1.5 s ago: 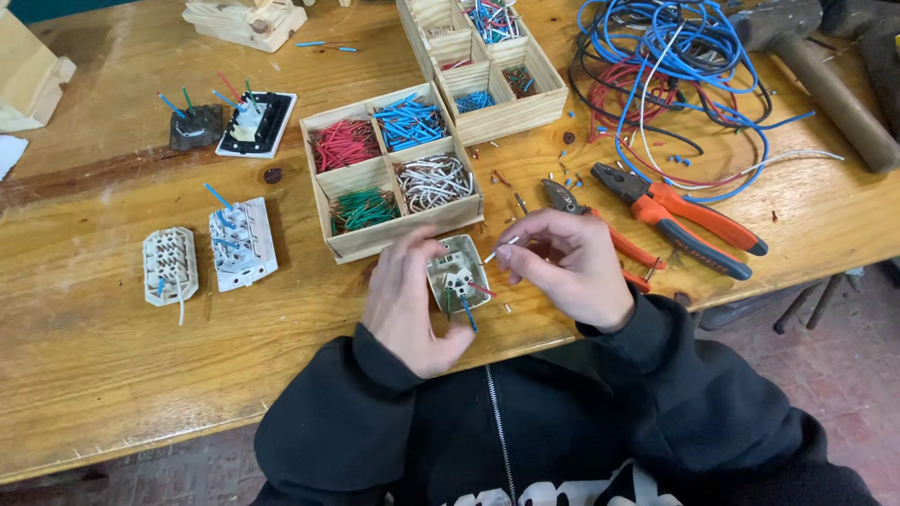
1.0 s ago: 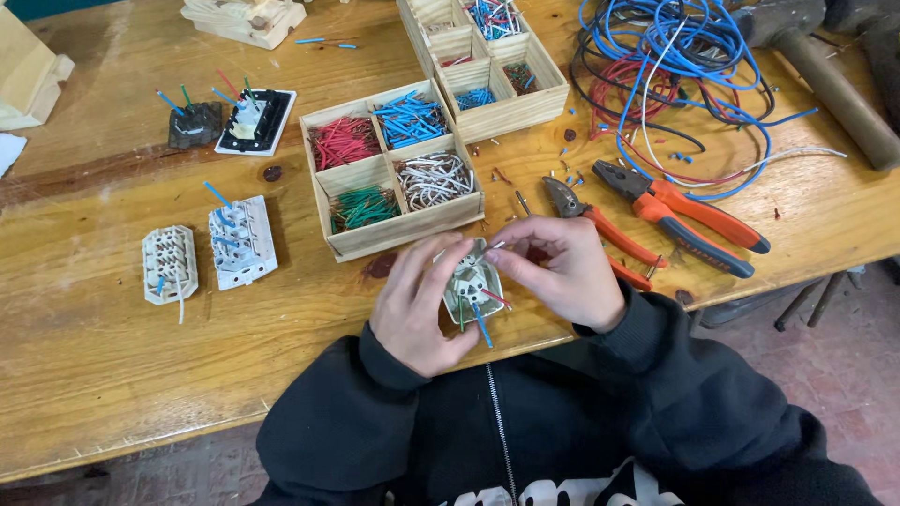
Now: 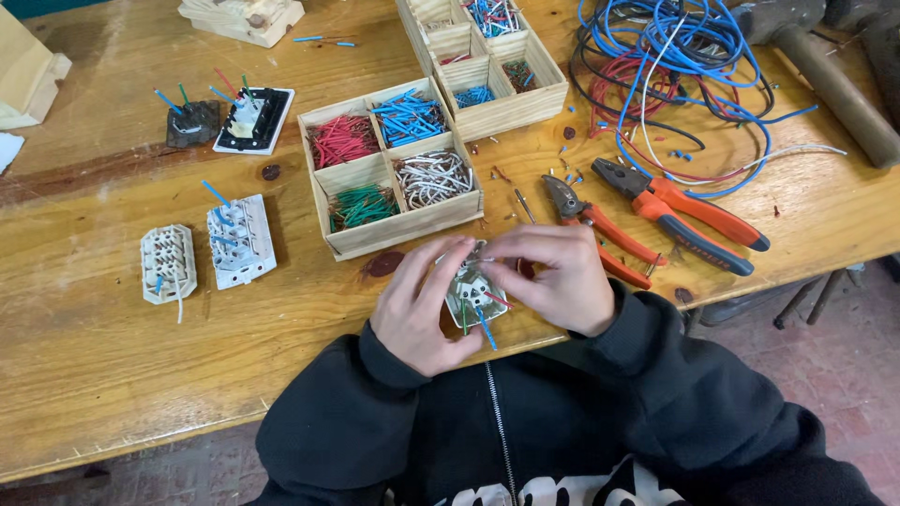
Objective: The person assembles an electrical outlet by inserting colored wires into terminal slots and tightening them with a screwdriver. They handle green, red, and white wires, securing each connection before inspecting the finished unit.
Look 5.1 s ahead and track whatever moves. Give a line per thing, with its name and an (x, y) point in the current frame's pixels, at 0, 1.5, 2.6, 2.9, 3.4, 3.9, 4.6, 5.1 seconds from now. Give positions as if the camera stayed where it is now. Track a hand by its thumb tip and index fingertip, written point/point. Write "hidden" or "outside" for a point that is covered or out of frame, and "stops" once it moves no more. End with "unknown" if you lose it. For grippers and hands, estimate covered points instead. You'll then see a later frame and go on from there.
left hand: (475, 316)/(474, 243) (477, 314)/(471, 243) (481, 327)/(464, 234) (482, 326)/(463, 232) (482, 328)/(464, 233) (480, 327)/(463, 232) (477, 307)/(462, 241) (493, 318)/(476, 254)
right hand: (483, 262)/(477, 260) (482, 269)/(473, 271) (472, 265)/(466, 264) (473, 264)/(467, 261) (474, 266)/(464, 264) (474, 268)/(462, 263) (487, 252)/(476, 225) (505, 262)/(465, 229)

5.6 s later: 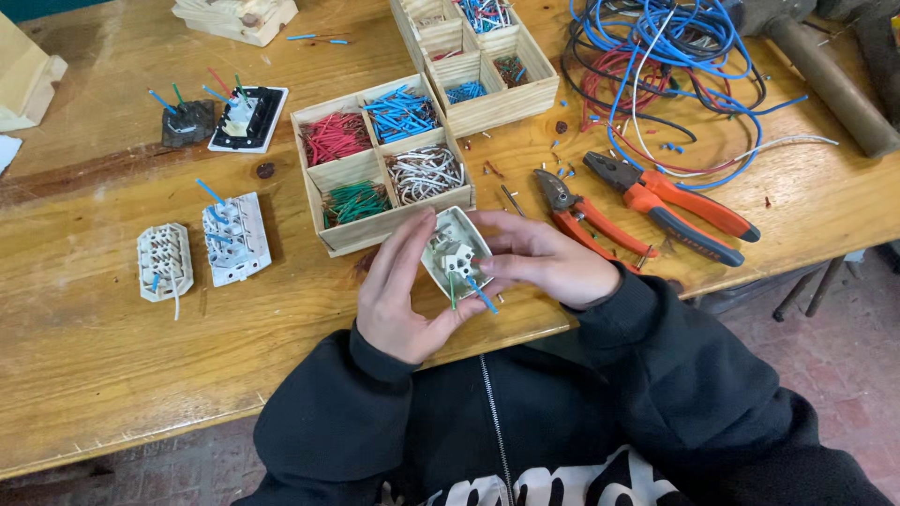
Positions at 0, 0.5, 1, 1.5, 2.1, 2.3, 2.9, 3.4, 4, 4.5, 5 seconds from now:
white switch-and-socket outlet with green, blue and red wires: (456, 254) (457, 250) (452, 246) (447, 244) (453, 243) (453, 242) (471, 226) (462, 226) (450, 223) stops
short white wire piece: (440, 243) (440, 237) (435, 234) (418, 242) (423, 240) (418, 240) (432, 224) hidden hidden hidden hidden
left hand: (485, 292)/(433, 217) (476, 296)/(422, 214) (475, 291)/(419, 209) (457, 291)/(409, 203) (467, 284)/(410, 207) (466, 284)/(409, 206) (440, 292)/(409, 219) (448, 264)/(435, 242) (430, 256)/(413, 224) stops
right hand: (484, 265)/(455, 222) (487, 305)/(458, 217) (488, 281)/(459, 211) (490, 275)/(463, 217) (492, 248)/(460, 221) (491, 256)/(459, 219) (495, 249)/(474, 205) (464, 268)/(490, 203) (482, 256)/(480, 205) (485, 252)/(479, 203) (483, 247)/(474, 201)

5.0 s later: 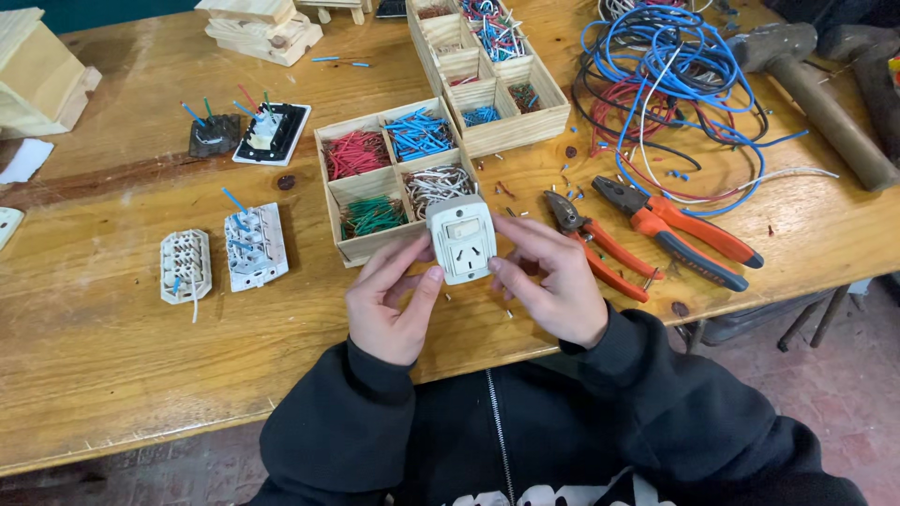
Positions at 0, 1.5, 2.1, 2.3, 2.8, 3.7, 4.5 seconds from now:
white switch-and-socket outlet with green, blue and red wires: (463, 240) (439, 249) (418, 261) (422, 267) (444, 282) (442, 298) (454, 283)
left hand: (440, 269)/(425, 234) (474, 287)/(410, 219) (407, 267)/(408, 223) (408, 273)/(416, 224) (432, 277)/(441, 235) (411, 271)/(440, 248) (426, 259)/(450, 255)
right hand: (496, 262)/(489, 218) (474, 291)/(461, 262) (485, 272)/(472, 264) (475, 292)/(468, 256) (461, 324)/(450, 244) (457, 333)/(445, 255) (468, 316)/(457, 243)

